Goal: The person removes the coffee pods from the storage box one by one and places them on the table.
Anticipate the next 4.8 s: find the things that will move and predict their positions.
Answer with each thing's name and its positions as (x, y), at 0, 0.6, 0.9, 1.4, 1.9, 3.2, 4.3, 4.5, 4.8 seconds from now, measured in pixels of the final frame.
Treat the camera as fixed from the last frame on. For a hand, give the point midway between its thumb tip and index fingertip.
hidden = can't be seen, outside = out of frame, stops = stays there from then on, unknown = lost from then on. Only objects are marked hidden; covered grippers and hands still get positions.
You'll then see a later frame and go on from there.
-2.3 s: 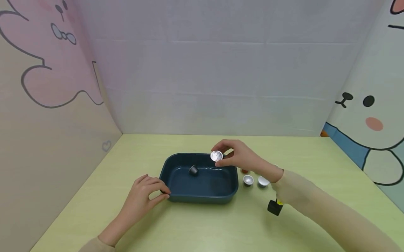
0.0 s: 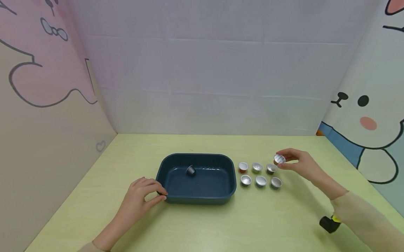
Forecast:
orange-brown coffee pod with striped foil lid: (279, 160) (287, 163) (287, 167) stops
right hand: (276, 159) (283, 162) (284, 166) (283, 169) (283, 170) (284, 168) (289, 150) (285, 146) (277, 139)

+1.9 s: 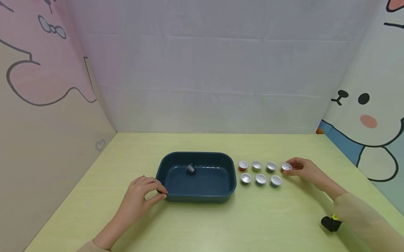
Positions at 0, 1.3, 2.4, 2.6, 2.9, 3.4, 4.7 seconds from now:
right hand: (283, 169) (284, 167) (289, 149) (285, 144) (277, 138) (263, 130) (204, 136)

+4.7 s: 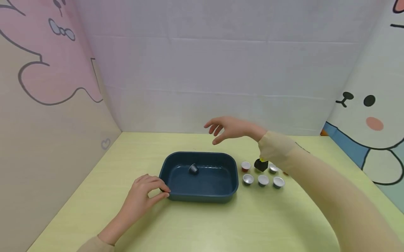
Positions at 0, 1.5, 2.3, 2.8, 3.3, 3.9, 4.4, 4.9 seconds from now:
dark coffee pod with silver lid: (193, 169) (193, 169) (192, 171) (190, 170) (192, 169) (191, 170) (195, 158) (204, 155)
right hand: (207, 136) (187, 171) (190, 176) (189, 173) (188, 172) (188, 172) (192, 163) (200, 159)

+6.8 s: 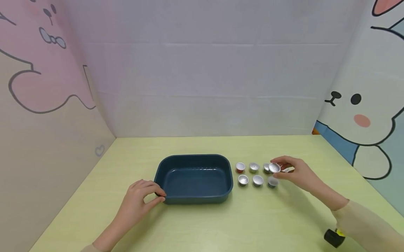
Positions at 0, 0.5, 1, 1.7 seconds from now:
dark coffee pod with silver lid: (275, 168) (286, 173) (288, 180) hidden
right hand: (271, 168) (281, 173) (284, 180) unknown

